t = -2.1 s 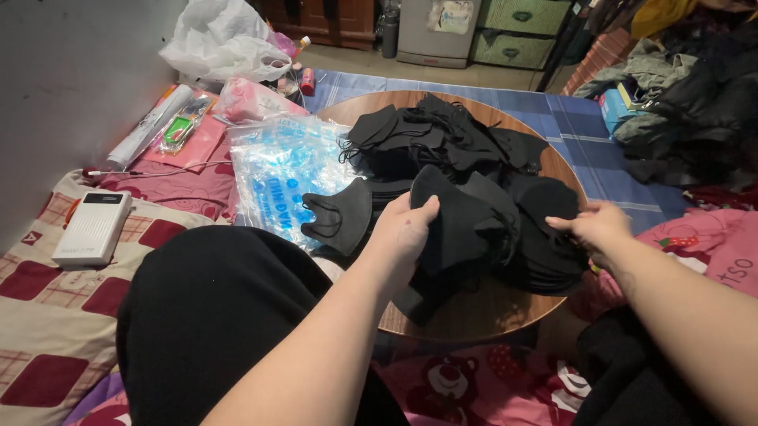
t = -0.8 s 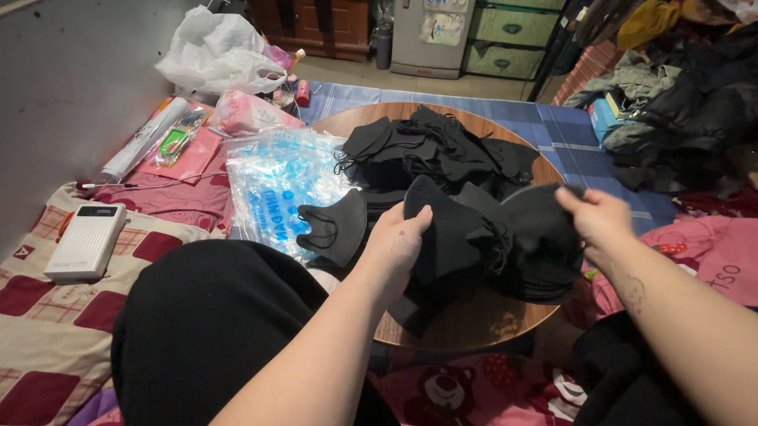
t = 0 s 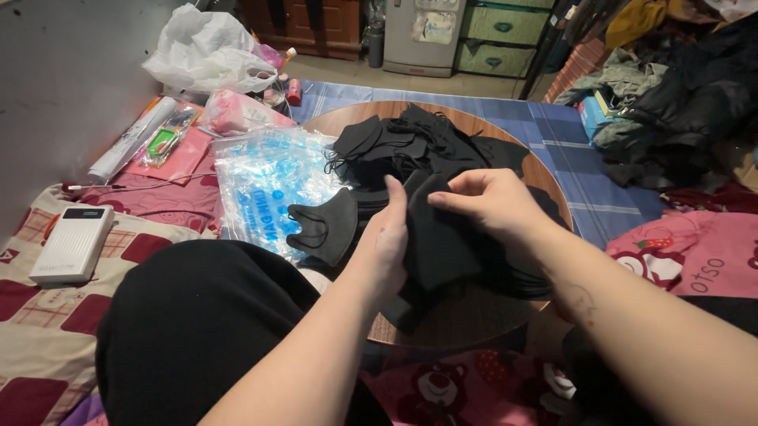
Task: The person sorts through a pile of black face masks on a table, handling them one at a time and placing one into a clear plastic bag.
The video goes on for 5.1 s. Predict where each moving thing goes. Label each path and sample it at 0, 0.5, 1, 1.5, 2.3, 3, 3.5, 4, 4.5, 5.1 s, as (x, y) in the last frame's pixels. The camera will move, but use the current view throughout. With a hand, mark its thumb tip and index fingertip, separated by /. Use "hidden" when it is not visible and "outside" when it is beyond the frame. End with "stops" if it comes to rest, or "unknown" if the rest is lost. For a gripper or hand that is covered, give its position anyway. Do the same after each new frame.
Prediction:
stack of black face masks: (434, 246) (432, 247) (446, 240) (443, 239) (445, 236) (445, 236) (445, 238) (444, 237) (443, 235) (423, 241)
black face mask: hidden hidden hidden hidden (524, 221) (533, 217) (531, 212) (529, 213) (541, 179) (456, 230)
left hand: (394, 168)/(441, 198) (398, 168)/(434, 199) (441, 191)/(447, 203) (428, 193)/(437, 201) (423, 196)/(427, 206) (424, 206)/(430, 218) (430, 199)/(432, 206) (428, 198)/(427, 204) (419, 201)/(432, 211) (442, 203)/(446, 210)
right hand: (428, 201)/(437, 196) (424, 189)/(437, 188) (433, 189)/(447, 192) (430, 197)/(443, 200) (517, 224)/(542, 206) (531, 225)/(568, 188) (532, 195)/(555, 174) (544, 196)/(554, 184) (568, 152)/(585, 181) (440, 205)/(444, 206)

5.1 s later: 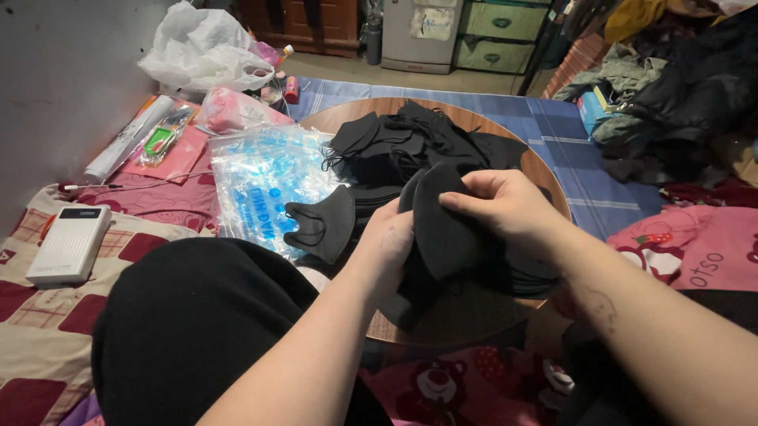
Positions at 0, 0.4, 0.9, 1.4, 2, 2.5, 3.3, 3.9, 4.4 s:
stack of black face masks: (420, 237) (429, 243) (446, 240) (447, 238) (445, 226) (446, 231) stops
black face mask: hidden hidden hidden hidden hidden (524, 216) (523, 211) (523, 212) (533, 189)
left hand: (439, 198)/(443, 205) (389, 171)/(436, 205) (445, 183)/(453, 207) (443, 194)/(452, 208) (413, 182)/(421, 195) (420, 195)/(434, 209) (431, 191)/(433, 202) (432, 192)/(433, 201) (424, 199)/(443, 206)
right hand: (437, 200)/(441, 201) (428, 209)/(434, 202) (443, 210)/(452, 198) (441, 204)/(454, 184) (485, 216)/(480, 202) (535, 214)/(568, 202) (520, 223)/(553, 205) (520, 223)/(555, 200) (561, 150)/(552, 158)

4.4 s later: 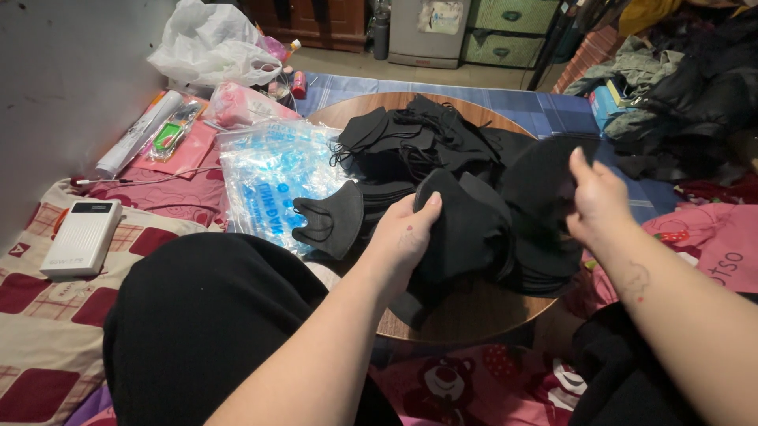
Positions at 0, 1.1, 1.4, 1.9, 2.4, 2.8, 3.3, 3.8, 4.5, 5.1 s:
stack of black face masks: (462, 231) (446, 241) (447, 242) (463, 241) (464, 241) (456, 234) (459, 235) (460, 233) (458, 235) (454, 236)
black face mask: (546, 187) (462, 232) (463, 234) (467, 239) hidden hidden hidden hidden hidden hidden
black face mask: hidden hidden hidden hidden hidden hidden (531, 209) (538, 211) (537, 199) (492, 177)
left hand: (437, 195)/(455, 202) (422, 171)/(447, 202) (429, 164)/(445, 200) (464, 193)/(468, 207) (464, 189)/(470, 206) (425, 189)/(423, 197) (432, 198)/(424, 205) (430, 206)/(442, 213) (430, 206)/(443, 209) (433, 192)/(442, 208)
right hand: (576, 147)/(567, 155) (449, 209)/(455, 210) (448, 212)/(455, 211) (450, 214)/(456, 215) (459, 237)/(465, 183) (490, 225)/(484, 195) (516, 212)/(551, 195) (535, 210)/(571, 201) (531, 200)/(559, 180) (503, 154)/(503, 151)

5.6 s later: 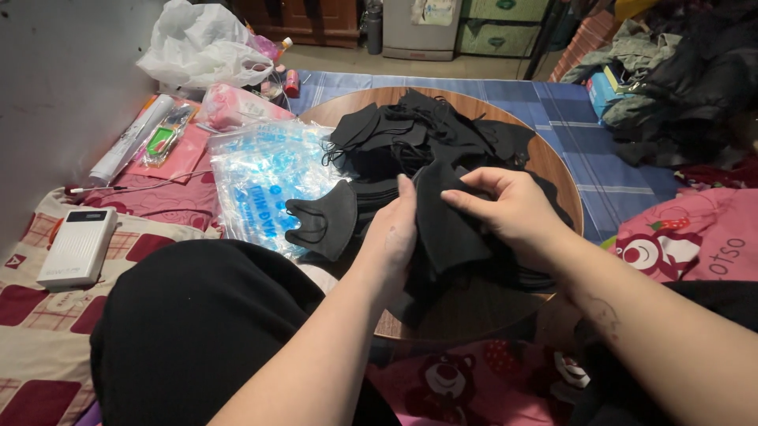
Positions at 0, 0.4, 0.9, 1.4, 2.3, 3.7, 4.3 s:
stack of black face masks: (434, 239) (431, 240) (444, 227) (447, 224) (444, 232) (432, 240) (433, 243)
black face mask: hidden hidden hidden hidden (526, 205) (451, 225) (446, 230)
left hand: (403, 172)/(441, 197) (393, 169)/(430, 202) (426, 183)/(430, 194) (445, 171)/(445, 184) (423, 192)/(420, 200) (392, 168)/(434, 200) (392, 164)/(436, 200)
right hand: (444, 196)/(446, 191) (442, 203)/(445, 197) (453, 195)/(460, 194) (459, 201)/(454, 158) (523, 211)/(559, 202) (445, 205)/(444, 195) (442, 209)/(444, 201)

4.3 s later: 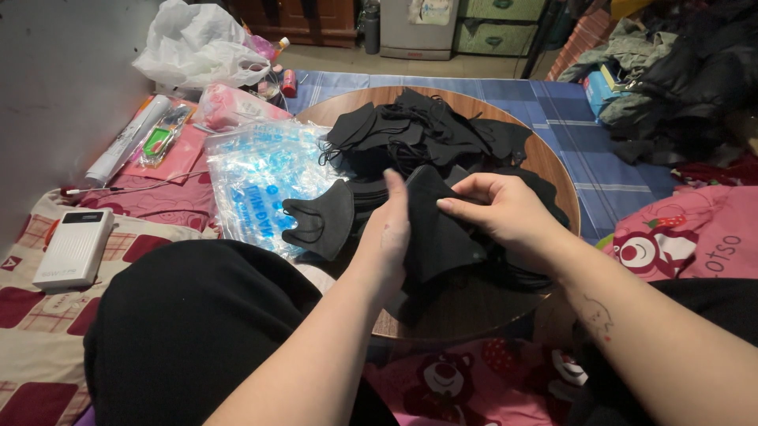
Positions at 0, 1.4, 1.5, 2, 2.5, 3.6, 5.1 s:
stack of black face masks: (431, 241) (444, 224) (442, 224) (444, 225) (445, 225) (446, 228) (428, 227)
black face mask: hidden (523, 202) (523, 202) (526, 203) (527, 198) (525, 194) (461, 233)
left hand: (390, 162)/(434, 199) (420, 181)/(418, 190) (419, 183)/(418, 191) (425, 183)/(416, 190) (424, 193)/(432, 204) (430, 187)/(420, 194) (446, 184)/(440, 199)
right hand: (440, 208)/(442, 199) (523, 172)/(549, 168) (525, 194)/(565, 186) (532, 210)/(567, 193) (548, 201)/(558, 186) (540, 197)/(567, 156) (457, 205)/(457, 192)

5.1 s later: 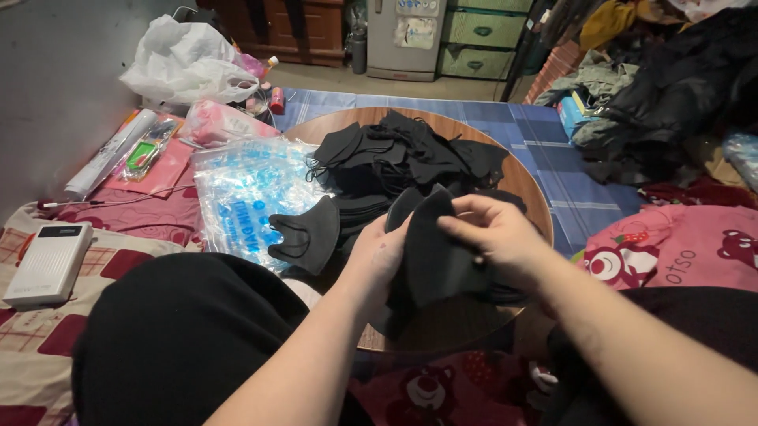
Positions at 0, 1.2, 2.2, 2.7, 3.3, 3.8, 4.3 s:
stack of black face masks: (410, 243) (442, 248) (441, 234) (438, 238) stops
left hand: (426, 202)/(422, 216) (440, 206)/(443, 212) (422, 201)/(422, 205) stops
right hand: (437, 222)/(438, 210) (438, 217)/(448, 210) (494, 198)/(514, 196) (500, 215)/(531, 209) (506, 216)/(522, 222) (516, 209)/(544, 186) (508, 223)/(526, 189)

